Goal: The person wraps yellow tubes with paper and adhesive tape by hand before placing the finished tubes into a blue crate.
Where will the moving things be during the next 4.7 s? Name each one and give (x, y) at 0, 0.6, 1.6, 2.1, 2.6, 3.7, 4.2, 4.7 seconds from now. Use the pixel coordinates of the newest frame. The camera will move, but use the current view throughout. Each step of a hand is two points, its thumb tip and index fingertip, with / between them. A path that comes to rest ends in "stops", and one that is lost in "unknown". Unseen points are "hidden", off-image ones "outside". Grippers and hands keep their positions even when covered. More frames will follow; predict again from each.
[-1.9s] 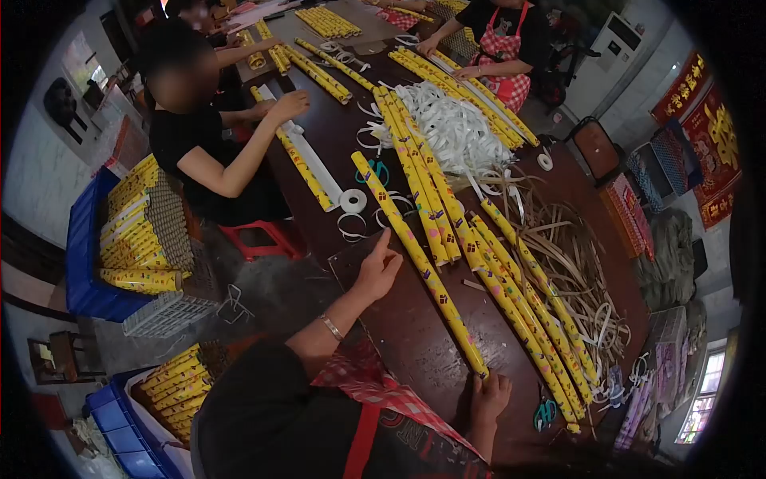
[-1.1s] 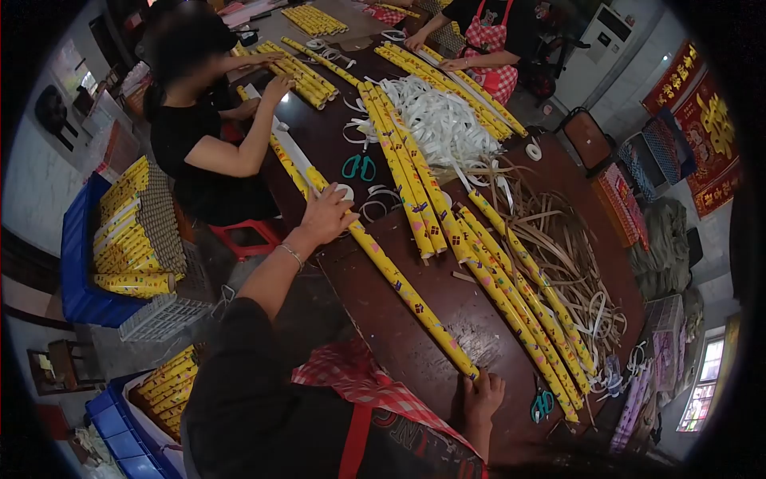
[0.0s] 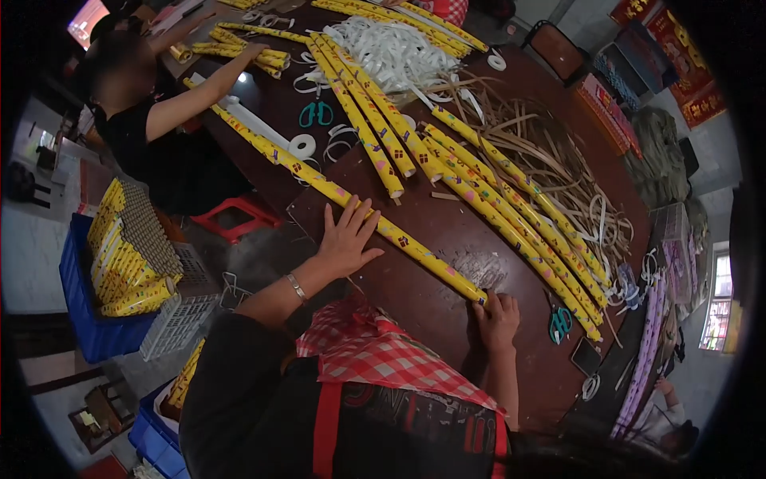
yellow patterned tube: (383, 228) (395, 234) (418, 254) (417, 254) (417, 251) (403, 243) (392, 246) (421, 278)
right hand: (477, 306)/(490, 291) (483, 307)/(496, 294) (471, 317)/(492, 297) (495, 330)/(514, 313) (504, 329)/(513, 319) (477, 311)/(486, 295) (481, 327)/(491, 312) (472, 325)/(481, 309)

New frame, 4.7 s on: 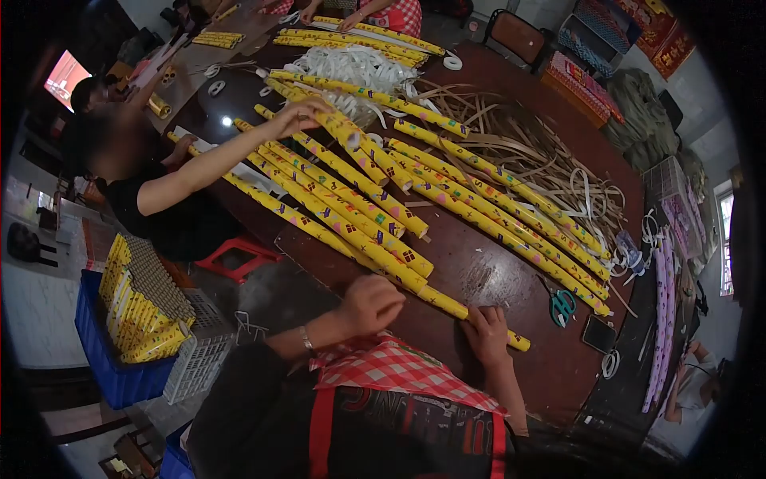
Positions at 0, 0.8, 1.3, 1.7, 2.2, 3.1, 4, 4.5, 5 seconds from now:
yellow patterned tube: (410, 286) (387, 271) (326, 263) stops
yellow patterned tube: (345, 228) (366, 236) (390, 238) (406, 259) (411, 266) (395, 256) (437, 225) (355, 159) (334, 142)
left hand: (396, 308)/(401, 296) (433, 294)/(451, 275) (424, 290)/(441, 273) (421, 285)/(431, 267) (443, 303)/(462, 292) (451, 312)/(468, 298) (477, 276)/(491, 265) (338, 167)/(340, 142) (339, 173)/(337, 146)
right hand: (466, 323)/(471, 307) (472, 321)/(482, 293) (513, 328)/(521, 309) (512, 337)/(523, 323) (506, 338)/(520, 331) (503, 345)/(518, 334) (546, 336)/(560, 318) (424, 226)/(421, 190) (365, 194)/(368, 161)

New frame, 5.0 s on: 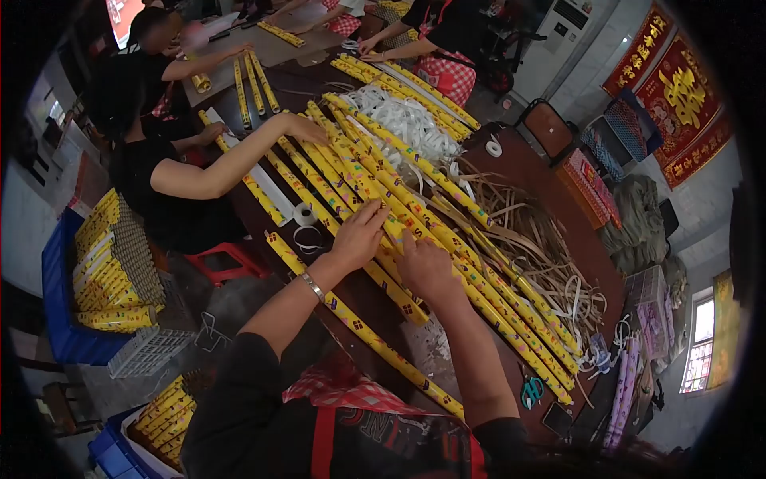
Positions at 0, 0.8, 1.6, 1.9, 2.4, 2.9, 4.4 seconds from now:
yellow patterned tube: (356, 325) (356, 325) (356, 325) (356, 325) (356, 325) (356, 325) (459, 398)
yellow patterned tube: (383, 201) (366, 175) (357, 187) (356, 180) (367, 165) (391, 201) (391, 201)
left hand: (378, 231)/(386, 206) (355, 199)/(328, 184) (351, 179)/(364, 182) (355, 184)/(363, 183) (356, 150)/(366, 154) (354, 288)/(352, 278) (387, 373)/(392, 360)
right hand: (399, 261)/(411, 231) (395, 218)/(406, 200) (379, 247)/(390, 223) (376, 247)/(388, 226) (386, 233)/(396, 208) (419, 354)/(422, 341) (447, 392)/(454, 387)

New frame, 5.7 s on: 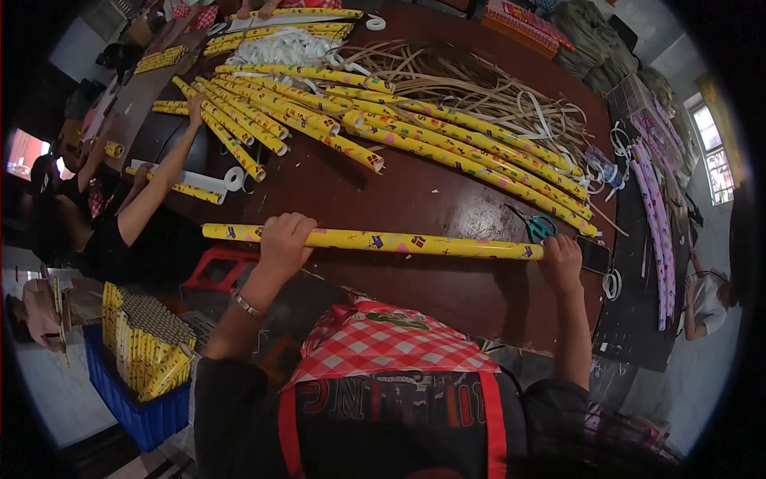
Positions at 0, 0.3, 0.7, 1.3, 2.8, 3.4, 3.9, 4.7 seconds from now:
yellow patterned tube: (377, 242) (365, 240) (411, 247) (451, 244) (438, 191) (433, 192) (428, 193) (433, 179)
yellow patterned tube: hidden hidden (202, 157) (202, 142) (230, 101) (240, 104) (239, 103) (207, 114)
left hand: (313, 242)/(315, 229) (297, 244)/(299, 230) (374, 246)/(375, 239) (260, 212)/(258, 201) (259, 111)/(273, 116) (271, 100)/(259, 114) (274, 101)/(264, 115) (281, 125)/(282, 125)
right hand: (543, 250)/(548, 246) (589, 249)/(591, 241) (433, 270)/(435, 245) (468, 263)/(474, 249) (452, 213)/(461, 186) unknown

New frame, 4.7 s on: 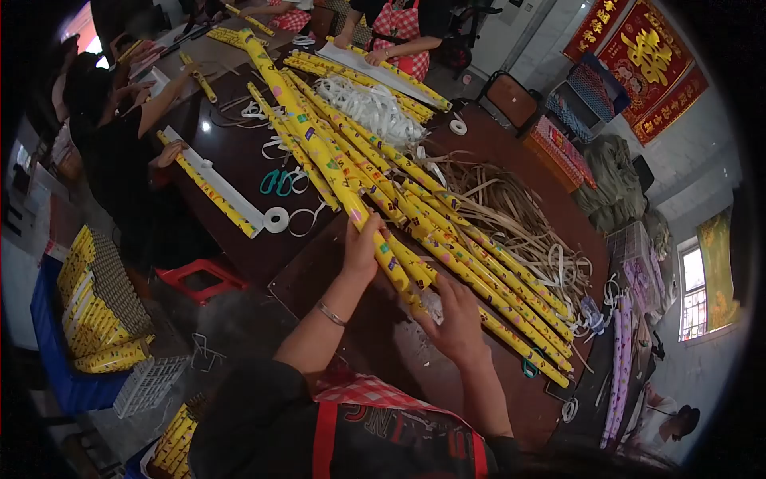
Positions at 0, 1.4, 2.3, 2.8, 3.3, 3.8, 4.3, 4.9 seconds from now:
yellow patterned tube: (332, 177) (337, 221) (358, 227) (364, 242) (364, 216) (369, 228) (377, 261) (435, 336)
left hand: (375, 214)/(372, 211) (313, 192)/(333, 177) (403, 296)/(396, 268) (383, 266)/(374, 243) (427, 305)/(420, 278) (392, 251)/(388, 226) (287, 169)/(295, 161) (349, 258)/(347, 259)
right hand: (420, 311)/(440, 279) (440, 368)/(441, 365) (423, 355)/(431, 330) (442, 370)/(446, 345) (425, 345)/(444, 312) (457, 362)/(470, 342) (485, 372)/(494, 356) (462, 367)/(468, 350)

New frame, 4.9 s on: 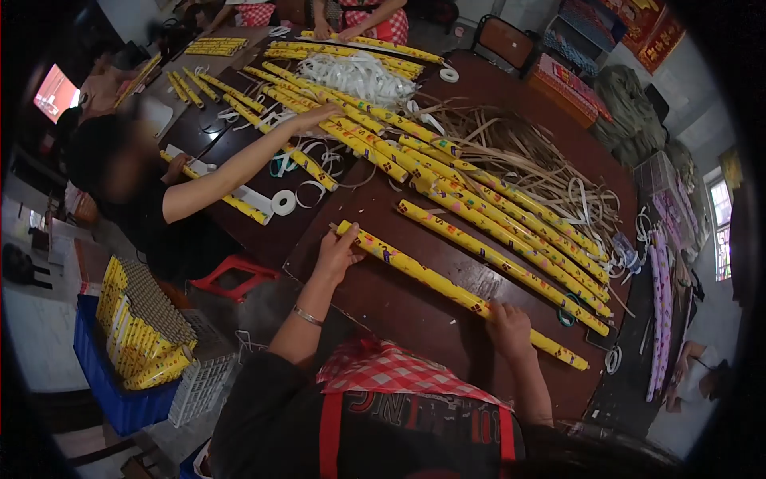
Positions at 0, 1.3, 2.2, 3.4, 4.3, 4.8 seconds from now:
yellow patterned tube: (455, 291) (465, 261) (489, 275) stops
yellow patterned tube: (281, 141) (277, 130) (337, 186) (411, 235) (407, 210) (396, 221)
left hand: (352, 224)/(352, 225) (323, 153)/(324, 158) (385, 186)/(386, 194) (294, 140)/(300, 144) (316, 148)/(329, 138) (314, 171)/(312, 151)
right hand: (490, 321)/(494, 303) (474, 289)/(478, 269) (449, 289)/(458, 263) (523, 347)/(537, 333) (536, 333)/(550, 324) (543, 332)/(554, 322)

